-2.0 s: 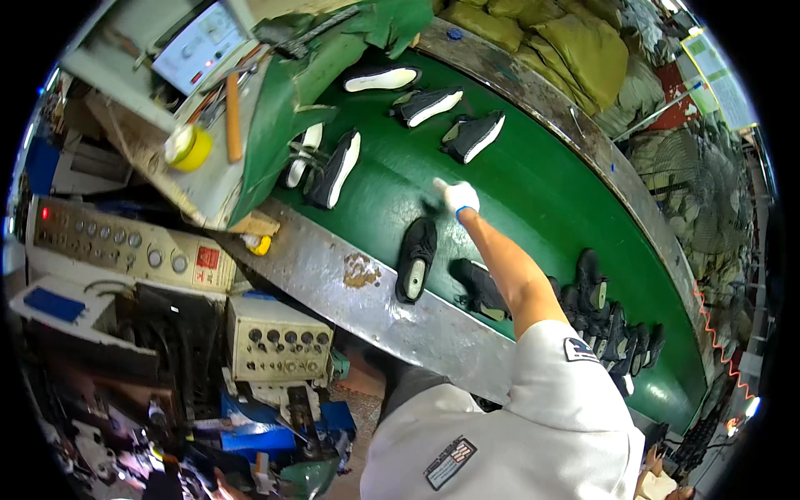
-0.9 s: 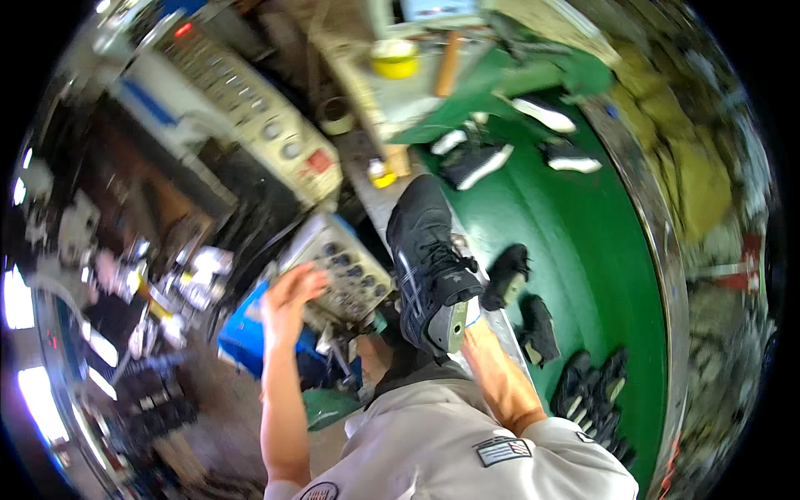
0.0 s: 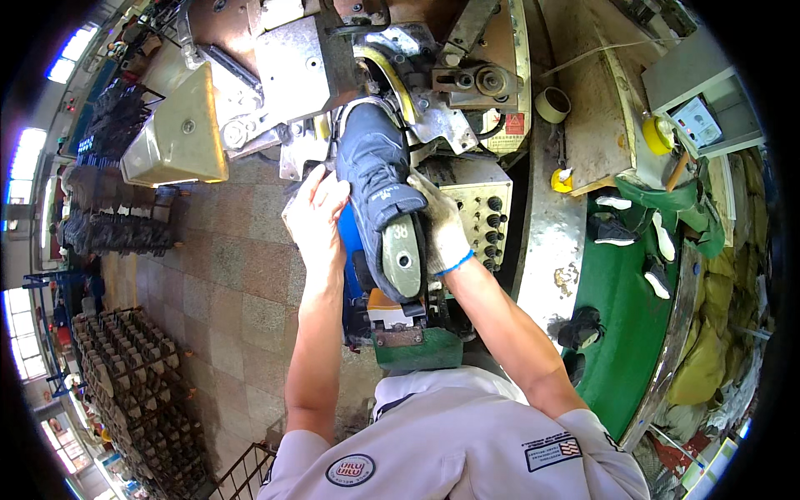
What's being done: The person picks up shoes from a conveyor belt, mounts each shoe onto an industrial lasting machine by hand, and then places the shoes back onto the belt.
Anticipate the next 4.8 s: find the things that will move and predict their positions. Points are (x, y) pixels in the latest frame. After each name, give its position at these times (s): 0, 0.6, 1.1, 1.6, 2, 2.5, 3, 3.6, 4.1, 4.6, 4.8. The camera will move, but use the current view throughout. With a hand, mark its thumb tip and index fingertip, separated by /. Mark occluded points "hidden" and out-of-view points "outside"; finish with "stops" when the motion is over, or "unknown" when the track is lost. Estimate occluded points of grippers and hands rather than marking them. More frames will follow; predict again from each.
black sneaker on a last: (380, 197) (373, 189) (383, 191) (388, 194) (388, 194) (388, 194) (346, 200) (305, 207) (358, 277) stops
black sneaker on a last: (612, 231) (612, 231) (612, 231) (612, 231) (612, 231) (612, 231) (612, 231) (612, 231) (609, 251) (507, 269) (446, 251)
black sneaker on a last: hidden hidden hidden hidden (377, 271) (327, 289) (567, 319) (584, 367) (590, 391) stops
left hand: (344, 186)/(323, 169) (339, 180)/(373, 184) (349, 192)/(379, 192) (345, 220)/(355, 218) (389, 291)/(364, 282) (343, 328)/(296, 308) (379, 232)/(336, 214) (306, 255)/(303, 238) (313, 296)/(307, 290) (469, 208)/(474, 208) (399, 205)/(402, 207)
right hand: (413, 182)/(401, 170) (404, 173)/(388, 176) (408, 178)/(397, 179) (468, 194)/(449, 197) (543, 275)/(532, 269) (465, 313)/(465, 278) (599, 304)/(587, 298) (610, 289)/(607, 299) (607, 251)/(602, 247) (529, 273)/(514, 262) (473, 256)/(465, 236)

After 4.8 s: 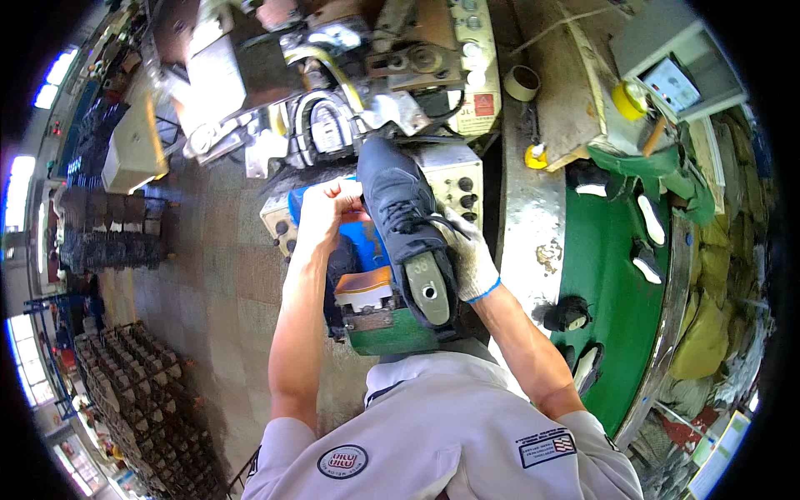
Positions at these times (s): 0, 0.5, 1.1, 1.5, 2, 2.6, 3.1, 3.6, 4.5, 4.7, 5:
black sneaker on a last: (340, 265) (340, 265) (344, 263) (346, 262) (349, 260) (295, 324) (537, 311) (587, 381) stops
black sneaker on a last: (405, 229) (331, 181) (328, 176) (334, 175) (338, 184) (338, 184) hidden hidden hidden hidden hidden
black sneaker on a last: (645, 262) (645, 262) (645, 262) (645, 262) (645, 262) (645, 262) (645, 262) (645, 262) (624, 281) (566, 270) (467, 255)
left hand: (360, 189)/(363, 191) (294, 160)/(291, 148) (306, 175)/(334, 176) (315, 192)/(335, 191) (365, 287)/(333, 281) (286, 358)/(284, 339) (309, 228)/(282, 213) (293, 206)/(283, 210) (364, 219)/(356, 213) (489, 206)/(485, 192) (425, 200)/(428, 202)
right hand: (436, 233)/(427, 214) (365, 169)/(360, 151) (367, 174)/(357, 165) (376, 168)/(370, 167) (508, 256)/(504, 240) (471, 285)/(453, 260) (571, 284)/(556, 278) (616, 310)/(616, 321) (621, 295)/(617, 280) (584, 281)/(573, 268) (505, 248)/(482, 226)

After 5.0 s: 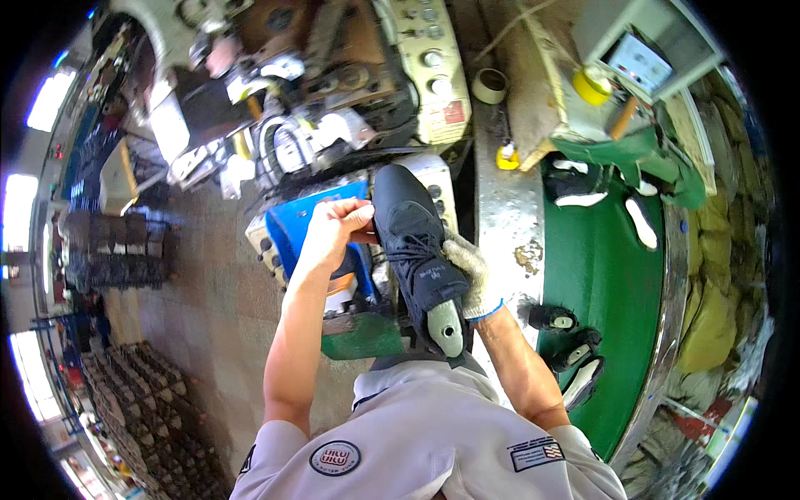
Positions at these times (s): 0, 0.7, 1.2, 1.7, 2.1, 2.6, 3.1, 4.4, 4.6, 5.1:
black sneaker on a last: hidden hidden hidden hidden (352, 278) (296, 316) (461, 303) (581, 375) stops
black sneaker on a last: (419, 256) (307, 197) (309, 192) (320, 188) (328, 188) (328, 188) (328, 188) (328, 188) (328, 188) hidden
black sneaker on a last: (578, 189) (578, 189) (578, 189) (578, 189) (578, 189) (578, 189) (578, 189) (574, 208) (558, 226) (369, 245)
left hand: (372, 206)/(379, 208) (264, 178)/(260, 166) (270, 190)/(301, 188) (282, 198)/(310, 199) (359, 304)/(333, 286) (279, 340)/(282, 324) (278, 270)/(275, 261) (246, 315)/(244, 312) (278, 263)/(278, 266) (329, 212)/(329, 213)
right hand: (450, 245)/(432, 227) (316, 176)/(315, 165) (319, 173)/(315, 173) (326, 176)/(325, 176) (471, 260)/(477, 249) (422, 284)/(423, 263) (506, 276)/(488, 270) (566, 207)/(567, 212) (561, 246)/(550, 234) (405, 229)/(386, 225)

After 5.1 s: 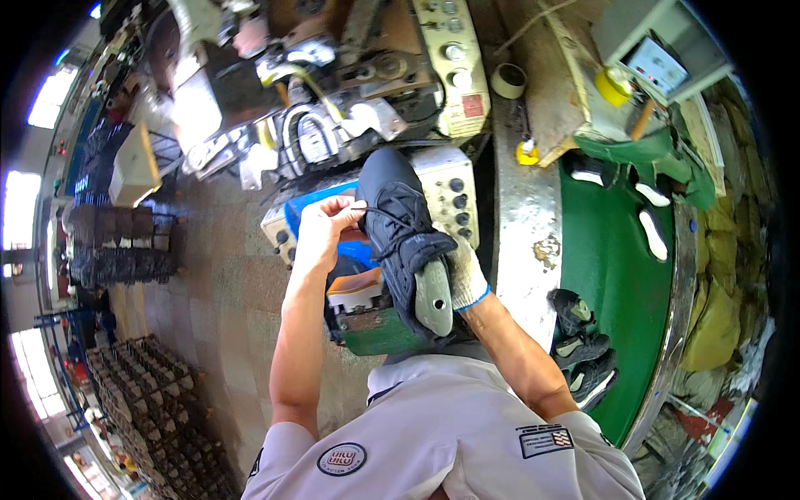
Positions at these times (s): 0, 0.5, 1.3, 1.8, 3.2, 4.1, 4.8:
black sneaker on a last: hidden hidden hidden hidden (338, 280) (603, 352) (600, 283)
black sneaker on a last: (405, 240) (320, 190) (328, 183) (333, 189) hidden (356, 220) (600, 336)
left hand: (361, 205)/(361, 205) (289, 190)/(281, 177) (304, 179)/(329, 176) (312, 192)/(335, 183) (319, 329)/(310, 300) (330, 228)/(333, 217) (557, 273)/(552, 266)
right hand: (440, 223)/(418, 219) (350, 172)/(345, 165) (353, 165)/(347, 180) (354, 170)/(349, 179) (372, 303)/(373, 256) (606, 344)/(617, 345) (631, 310)/(615, 280)

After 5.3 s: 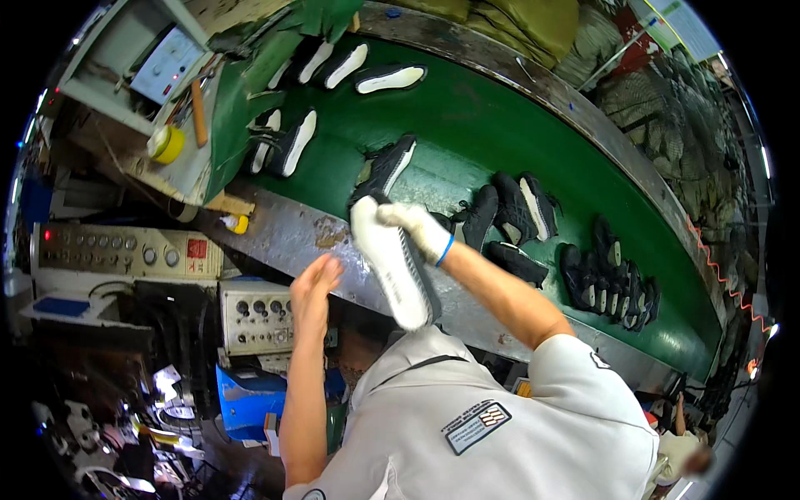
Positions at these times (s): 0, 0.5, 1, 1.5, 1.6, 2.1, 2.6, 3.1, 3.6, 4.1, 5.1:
black sneaker on a last: (390, 80) (390, 80) (396, 81) (315, 198) (286, 262) (234, 412) (202, 424) (203, 421) (206, 416) (204, 416) (199, 445)
black sneaker on a last: (294, 144) (294, 144) (294, 144) (294, 144) (294, 144) (294, 144) (294, 144) (294, 144) (294, 144) (294, 144) (312, 148)
left hand: (324, 266)/(327, 261) (271, 416)/(265, 420) (270, 415)/(266, 420) (260, 393)/(257, 390) (240, 365)/(240, 360) (215, 420)/(216, 417) (199, 437)/(199, 430) (198, 434)/(204, 417) (206, 429)/(210, 411) (201, 432)/(208, 417) (208, 443)/(208, 448)
right hand: (382, 211)/(378, 224) (411, 117)/(419, 124) (374, 78)/(403, 95) (338, 181)/(311, 194) (305, 231)/(286, 249) (217, 394)/(219, 392) (187, 407)/(188, 405) (195, 402)/(198, 405) (194, 398)/(201, 404) (197, 392)/(215, 397) (303, 147)/(331, 146)

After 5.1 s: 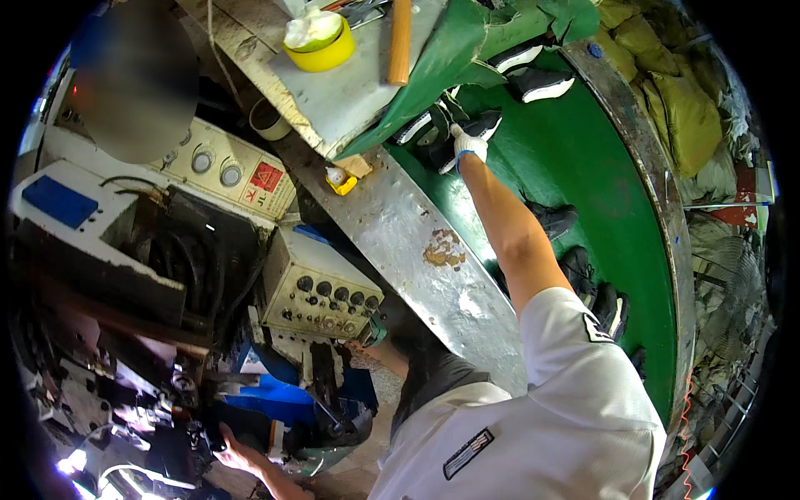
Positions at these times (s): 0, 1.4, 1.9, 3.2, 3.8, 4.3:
black sneaker on a last: (206, 425) hidden hidden (334, 423) (300, 466) (317, 463)
black sneaker on a last: (462, 140) (237, 440) (214, 415) (221, 415) (221, 415) hidden
left hand: (220, 426)/(214, 426) (210, 411)/(215, 409) (199, 408)/(192, 398) (319, 404)/(312, 398) (309, 476)/(296, 470) outside/(265, 498)
right hand: (452, 131)/(478, 145) (234, 421)/(227, 405) (218, 386)/(208, 374) (302, 345)/(286, 339) (335, 404)/(330, 378) (307, 456)/(290, 431)

